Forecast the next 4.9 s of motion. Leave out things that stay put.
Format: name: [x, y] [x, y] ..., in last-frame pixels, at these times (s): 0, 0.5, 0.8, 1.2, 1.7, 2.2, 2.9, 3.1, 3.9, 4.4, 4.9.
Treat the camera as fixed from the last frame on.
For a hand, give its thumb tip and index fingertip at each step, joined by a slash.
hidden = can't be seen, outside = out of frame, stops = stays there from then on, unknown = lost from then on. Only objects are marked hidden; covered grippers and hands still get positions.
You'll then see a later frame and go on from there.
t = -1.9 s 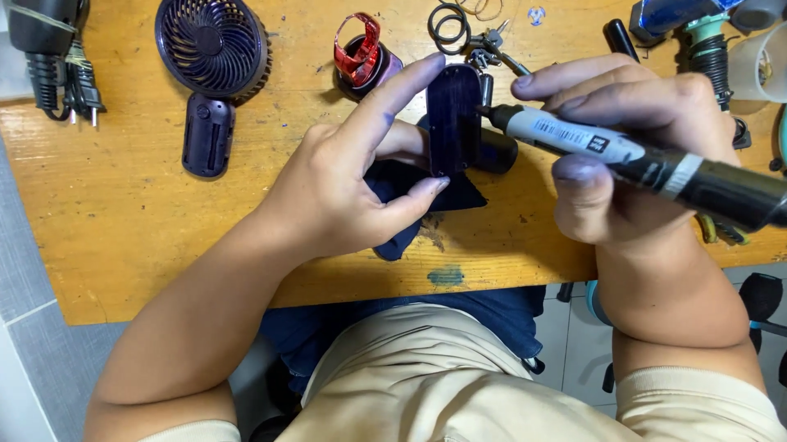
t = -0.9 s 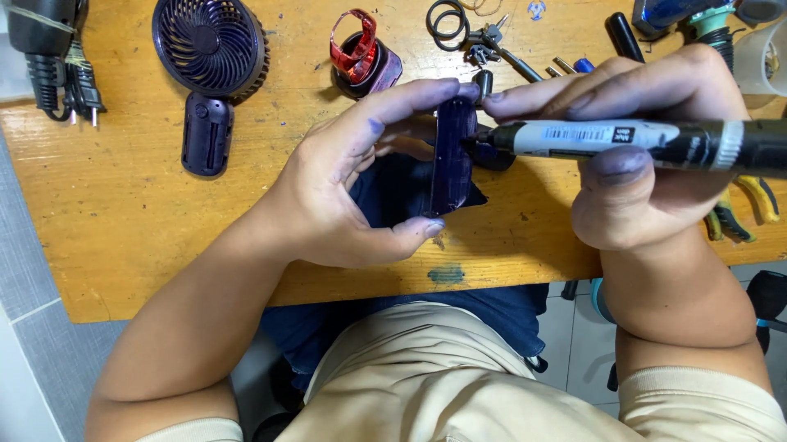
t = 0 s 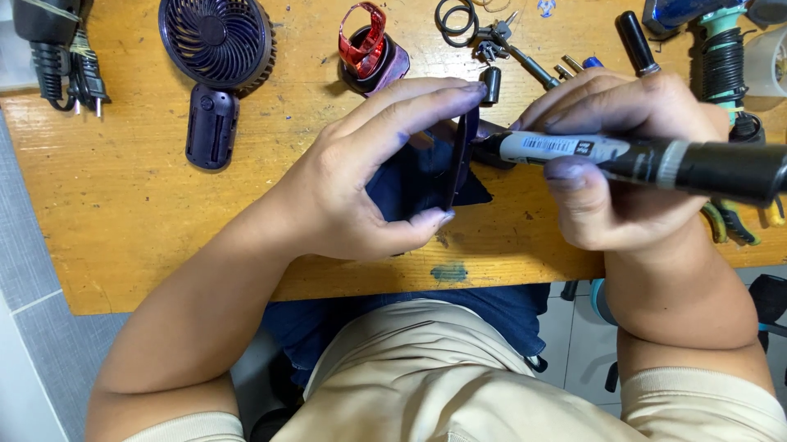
dark purple plastic fan cover: [462, 155] [462, 154] [461, 144] [457, 132] [457, 131] [455, 129] [452, 124] [462, 139] [428, 168] [448, 191] [443, 141]
black marker with grey label: [627, 160] [605, 170] [593, 183] [565, 206] [557, 214] [555, 216] [652, 207] [721, 158] [570, 151] [549, 174] [545, 140]
left hand: [447, 203]/[468, 95] [452, 190]/[470, 101] [456, 186]/[457, 88] [462, 183]/[440, 73] [465, 185]/[433, 72] [461, 187]/[430, 67] [448, 193]/[430, 51] [451, 208]/[446, 66] [378, 201]/[449, 121] [390, 211]/[466, 142] [458, 187]/[460, 91]
right hand: [560, 161]/[565, 129] [533, 163]/[548, 132] [529, 176]/[545, 137] [501, 200]/[534, 151] [496, 211]/[531, 157] [494, 213]/[533, 155] [583, 198]/[603, 144] [695, 189]/[682, 102] [506, 201]/[532, 139] [464, 219]/[494, 161] [461, 175]/[502, 124]

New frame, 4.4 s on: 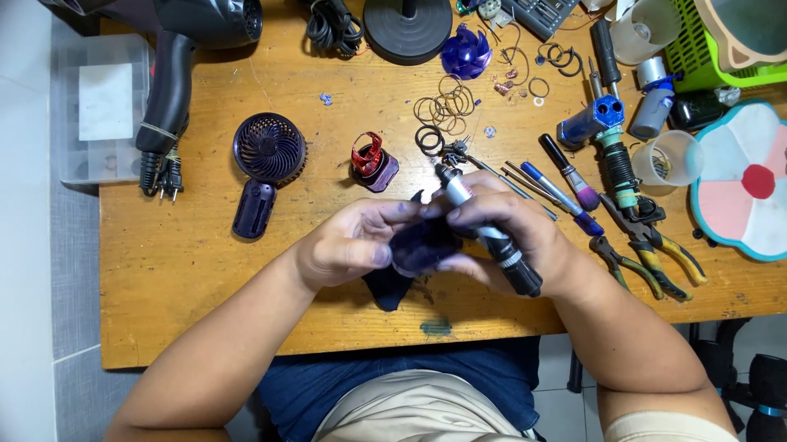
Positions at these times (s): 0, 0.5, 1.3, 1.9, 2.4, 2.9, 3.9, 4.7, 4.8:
dark purple plastic fan cover: [424, 243] [420, 211] [414, 217] [417, 220] [419, 226] [421, 223] [418, 211] stops
black marker with grey label: [486, 227] [483, 208] [568, 205] [553, 217] [537, 217] [523, 230] [539, 228] [548, 212] [542, 220]
left hand: [385, 259]/[438, 214] [433, 243]/[430, 181] [423, 248]/[419, 187] [429, 247]/[424, 191] [433, 246]/[433, 196] [432, 240]/[430, 192] [430, 238]/[425, 182] stops
right hand: [436, 260]/[450, 219] [433, 233]/[454, 198] [529, 207]/[514, 192] [503, 218]/[497, 200] [489, 223]/[486, 203] [476, 225]/[477, 209] [492, 227]/[491, 204] [497, 214]/[498, 197] [493, 224]/[492, 199]

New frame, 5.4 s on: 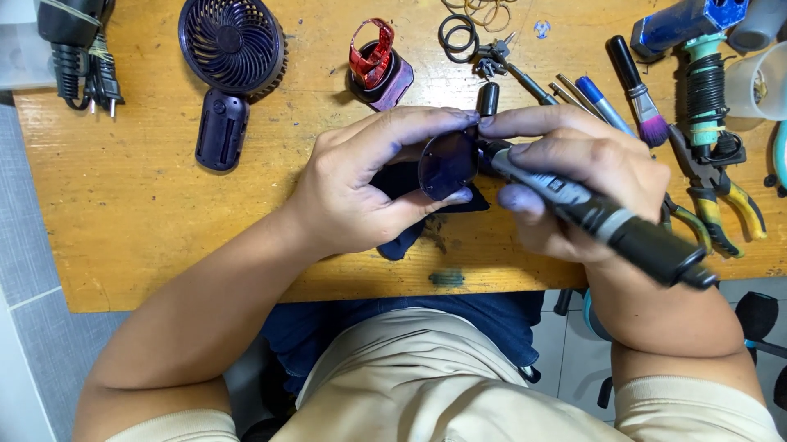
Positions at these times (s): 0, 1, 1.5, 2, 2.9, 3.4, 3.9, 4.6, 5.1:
dark purple plastic fan cover: [448, 163] [444, 158] [443, 159] [442, 157] [445, 156] [447, 162] [442, 121] [458, 139] [447, 123]
black marker with grey label: [582, 206] [682, 154] [687, 166] [669, 193] [548, 158] [535, 168] [646, 164] [542, 137] [651, 208]
left hand: [467, 195]/[457, 121] [455, 199]/[454, 116] [452, 203]/[453, 117] [451, 201]/[450, 115] [452, 199]/[447, 119] [402, 116]/[448, 152] [411, 137]/[442, 41] [445, 242]/[461, 67] [452, 193]/[422, 58]
right hand: [514, 190]/[527, 160] [606, 156]/[580, 135] [620, 170]/[588, 136] [591, 196]/[586, 150] [481, 184]/[519, 140] [520, 174]/[497, 149] [605, 179]/[620, 114] [462, 210]/[523, 109] [593, 216]/[573, 129]

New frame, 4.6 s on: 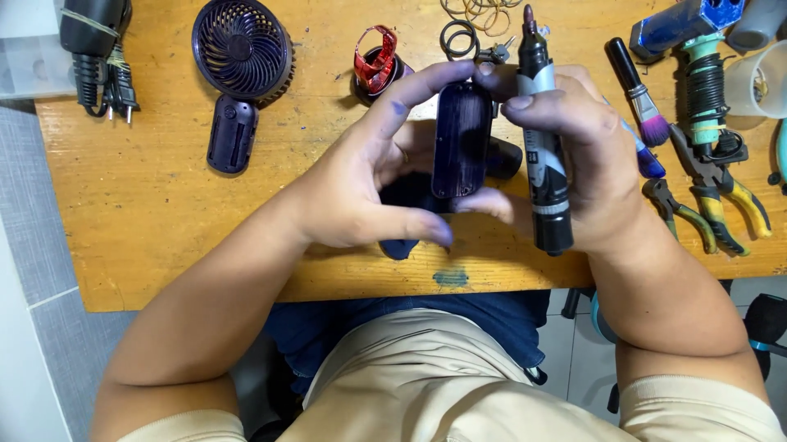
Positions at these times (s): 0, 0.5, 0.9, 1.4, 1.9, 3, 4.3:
dark purple plastic fan cover: [461, 139] [451, 123] [449, 122] [450, 120] [450, 119] [449, 120] [455, 126]
black marker with grey label: [542, 135] [649, 201] [598, 206] [597, 207] [594, 197] [600, 190] [617, 193]
left hand: [449, 238]/[463, 69] [456, 192]/[426, 62] [459, 191]/[425, 64] [459, 185]/[424, 63] [460, 185]/[424, 64] [457, 186]/[421, 66] [459, 190]/[431, 67]
right hand: [465, 207]/[523, 109] [592, 210]/[572, 127] [525, 210]/[524, 155] [523, 209]/[523, 151] [525, 195]/[523, 152] [533, 191]/[523, 154] [546, 194]/[543, 143]

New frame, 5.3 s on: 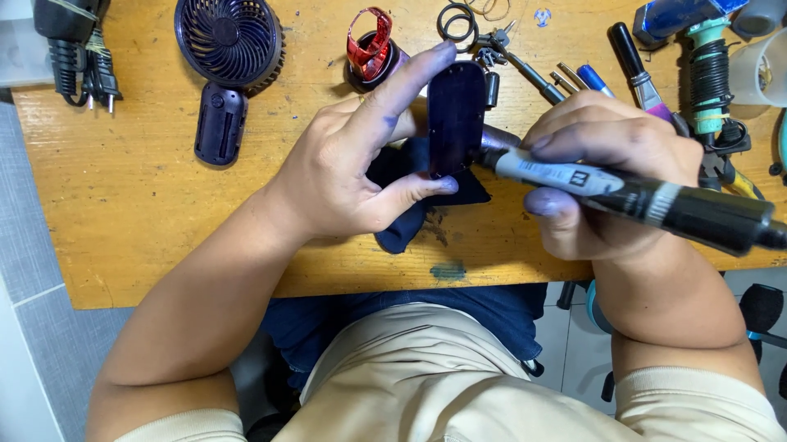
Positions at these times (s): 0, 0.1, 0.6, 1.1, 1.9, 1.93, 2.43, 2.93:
black marker with grey label: [612, 189] [608, 189] [599, 186] [608, 184] [601, 186] [607, 187] [607, 188] [594, 206]
right hand: [538, 189]/[546, 150] [533, 190]/[537, 157] [522, 193]/[531, 156] [534, 183]/[539, 147] [530, 193]/[528, 158] [535, 192]/[535, 154] [536, 191]/[545, 144] [534, 206]/[540, 153]

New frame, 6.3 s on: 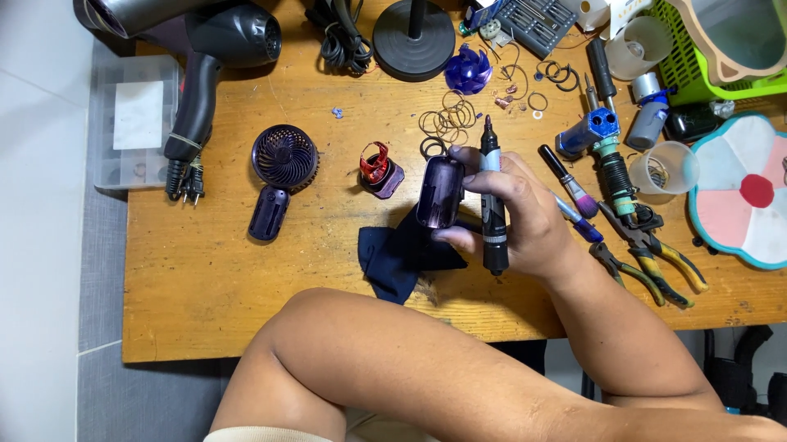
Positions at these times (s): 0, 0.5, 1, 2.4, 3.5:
dark purple plastic fan cover: [439, 192] [439, 190] [435, 194] [442, 190] [415, 200]
black marker with grey label: [492, 196] [491, 195] [488, 198] [497, 192] [529, 233]
right hand: [443, 239]/[467, 182] [441, 238]/[465, 182] [439, 239]/[463, 184] [459, 237]/[476, 183] [485, 235]/[481, 213]

